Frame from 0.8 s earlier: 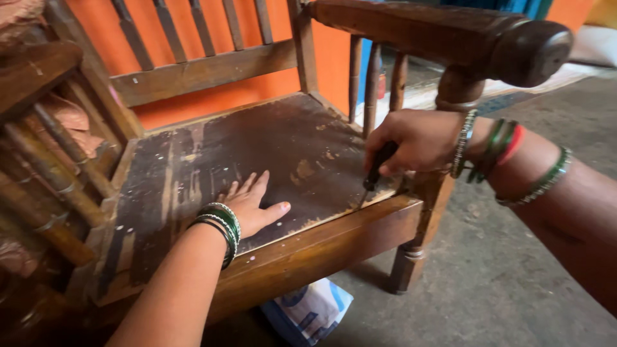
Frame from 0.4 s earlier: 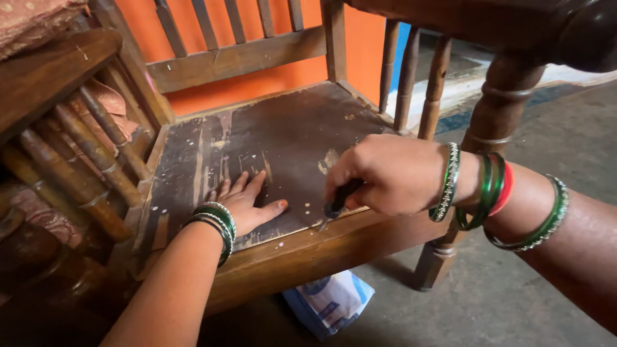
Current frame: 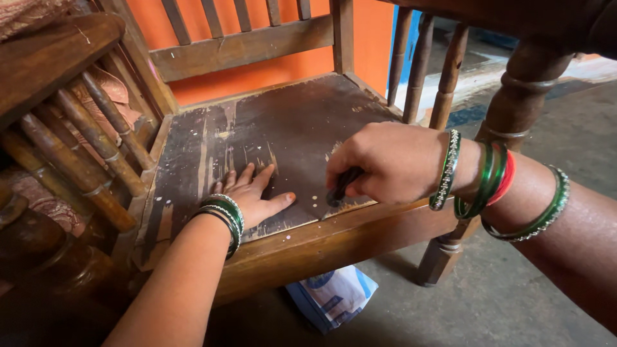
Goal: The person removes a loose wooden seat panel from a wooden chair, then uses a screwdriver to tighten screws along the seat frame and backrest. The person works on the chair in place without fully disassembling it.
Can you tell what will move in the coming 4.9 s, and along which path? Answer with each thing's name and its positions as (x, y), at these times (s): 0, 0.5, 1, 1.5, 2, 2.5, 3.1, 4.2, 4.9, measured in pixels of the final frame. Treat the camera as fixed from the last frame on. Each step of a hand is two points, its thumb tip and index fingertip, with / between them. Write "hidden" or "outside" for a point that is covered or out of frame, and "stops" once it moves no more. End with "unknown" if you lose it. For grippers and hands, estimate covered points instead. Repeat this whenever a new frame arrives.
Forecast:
black-handled screwdriver: (338, 193) (335, 192) (332, 190) (322, 203) (321, 185) (288, 196) (272, 194) hidden hidden
left hand: (293, 199)/(268, 164) (292, 200)/(269, 163) (292, 199)/(269, 165) (291, 200)/(268, 166) (282, 203)/(251, 168) (280, 209)/(250, 172) (278, 208)/(249, 171) (277, 203)/(249, 167) (291, 217)/(263, 172)
right hand: (350, 196)/(328, 190) (333, 272)/(332, 254) (344, 193)/(331, 189) (339, 214)/(327, 206) (316, 193)/(315, 180) (287, 194)/(286, 165) (261, 200)/(265, 166) (298, 229)/(291, 211) (367, 208)/(362, 164)

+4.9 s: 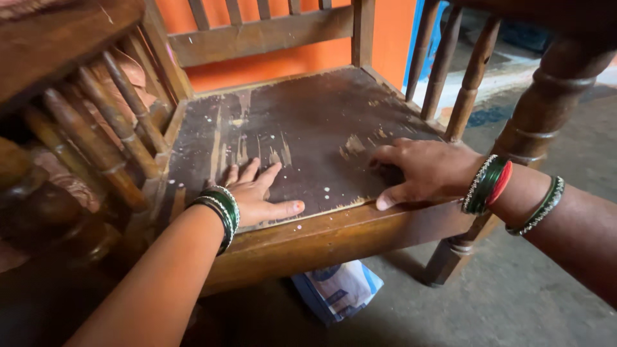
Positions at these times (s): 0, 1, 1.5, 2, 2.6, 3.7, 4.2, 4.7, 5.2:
black-handled screwdriver: hidden (415, 131) (414, 131) (391, 147) (382, 139) (364, 159) (364, 180) (375, 168) (422, 213)
left hand: (300, 209)/(273, 163) (260, 185)/(229, 157) unknown
right hand: (377, 204)/(374, 160) (396, 146)/(433, 144) (401, 148)/(433, 144) (377, 162)/(402, 153) (372, 156)/(396, 147) (352, 180)/(358, 163) (352, 206)/(354, 174) (358, 187)/(362, 167) (383, 208)/(384, 204)

